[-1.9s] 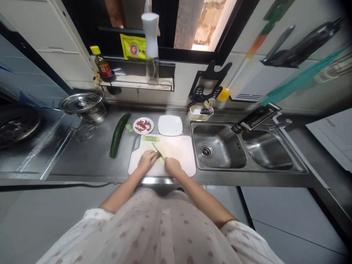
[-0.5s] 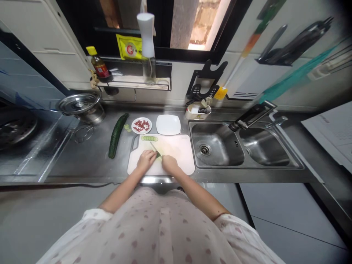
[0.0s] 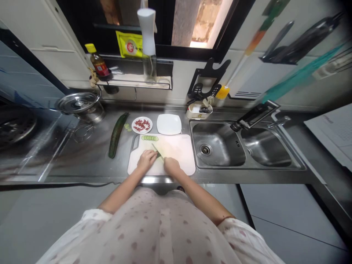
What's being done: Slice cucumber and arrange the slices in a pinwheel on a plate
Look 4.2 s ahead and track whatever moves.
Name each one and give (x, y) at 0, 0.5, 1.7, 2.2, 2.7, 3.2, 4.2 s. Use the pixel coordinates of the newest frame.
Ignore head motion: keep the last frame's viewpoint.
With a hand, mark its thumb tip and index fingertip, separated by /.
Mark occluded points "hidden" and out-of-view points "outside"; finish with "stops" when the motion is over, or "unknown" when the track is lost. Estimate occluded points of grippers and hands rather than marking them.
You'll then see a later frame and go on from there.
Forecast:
kitchen cleaver: (159, 153) (159, 152) (161, 154) (158, 151) (164, 159) (158, 152) (168, 156)
left hand: (157, 155)/(158, 154) (156, 155)/(158, 154) (156, 155)/(158, 154) (157, 155)/(158, 154) (157, 155)/(159, 154) (157, 155)/(158, 154) (154, 149)/(154, 143)
right hand: (167, 162)/(165, 163) (167, 163)/(165, 163) (170, 166)/(167, 166) (166, 162)/(164, 161) (173, 171)/(171, 170) (167, 162)/(164, 162) (176, 166)/(177, 159)

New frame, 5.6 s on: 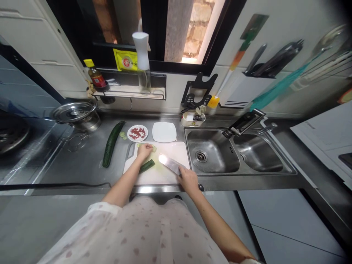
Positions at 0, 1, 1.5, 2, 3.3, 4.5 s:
kitchen cleaver: (172, 165) (172, 164) (173, 158) (165, 160) (156, 163) (156, 162)
left hand: (152, 148)/(152, 147) (150, 145)/(153, 145) (146, 149)/(148, 147) (147, 162)/(148, 161) (151, 164)/(153, 162) (151, 164)/(153, 162)
right hand: (179, 175)/(180, 167) (179, 175)/(180, 168) (179, 169)/(178, 170) (170, 169)/(170, 172) (164, 172)/(164, 173) (163, 172)/(162, 173)

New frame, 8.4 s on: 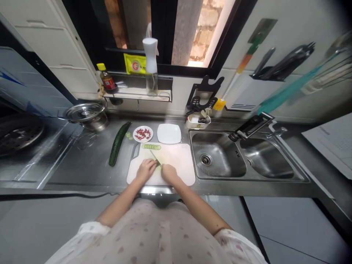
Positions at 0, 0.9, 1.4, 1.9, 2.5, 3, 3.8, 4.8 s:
kitchen cleaver: (157, 159) (158, 160) (162, 166) (159, 163) (163, 167) (168, 167) (174, 168) (174, 168)
thin cucumber slice: hidden hidden hidden hidden hidden hidden (167, 162) (161, 147)
left hand: (156, 165)/(158, 163) (156, 165)/(158, 163) (156, 165)/(158, 163) (156, 165)/(158, 163) (156, 164)/(158, 163) (156, 163)/(157, 160) (167, 163)/(167, 160) (161, 148)/(160, 148)
right hand: (165, 169)/(162, 169) (166, 170)/(163, 170) (171, 178)/(168, 178) (168, 174)/(165, 173) (172, 178)/(169, 178) (178, 176)/(176, 176) (182, 171)/(180, 165) (186, 176)/(185, 170)

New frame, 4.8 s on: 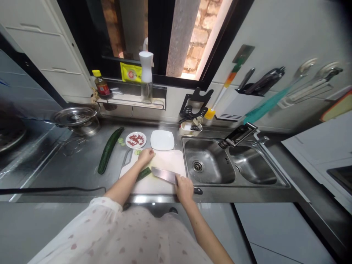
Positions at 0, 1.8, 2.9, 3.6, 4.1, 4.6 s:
kitchen cleaver: (166, 175) (170, 169) (169, 168) (169, 169) (169, 169) (162, 170)
short cut cucumber piece: (144, 174) (126, 156) (120, 160) stops
left hand: (153, 154)/(153, 154) (130, 159)/(126, 155) unknown
right hand: (178, 183)/(177, 177) (177, 179)/(177, 180) (177, 179)/(176, 180) (177, 179)/(177, 180) (177, 179)/(176, 180) (168, 180)/(169, 182)

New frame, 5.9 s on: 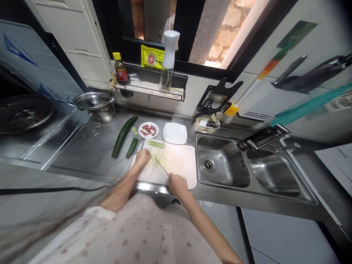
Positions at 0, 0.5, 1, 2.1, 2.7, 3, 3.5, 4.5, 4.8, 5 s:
kitchen cleaver: (163, 168) (162, 167) (161, 164) (160, 162) (161, 163) (161, 163) (161, 164) (168, 173) (176, 167) (177, 167)
thin cucumber slice: (154, 158) (153, 157) (154, 156) (154, 157) (153, 157) (153, 157) (153, 157) (155, 157) (155, 155) (151, 151)
right hand: (172, 179)/(171, 179) (172, 180)/(170, 177) (170, 176)/(168, 176) (171, 173)/(169, 173) (171, 173)/(169, 173) (171, 174)/(169, 174) (171, 175)/(169, 174) (178, 184)/(177, 184) (181, 179)/(181, 181) (183, 178)/(183, 180)

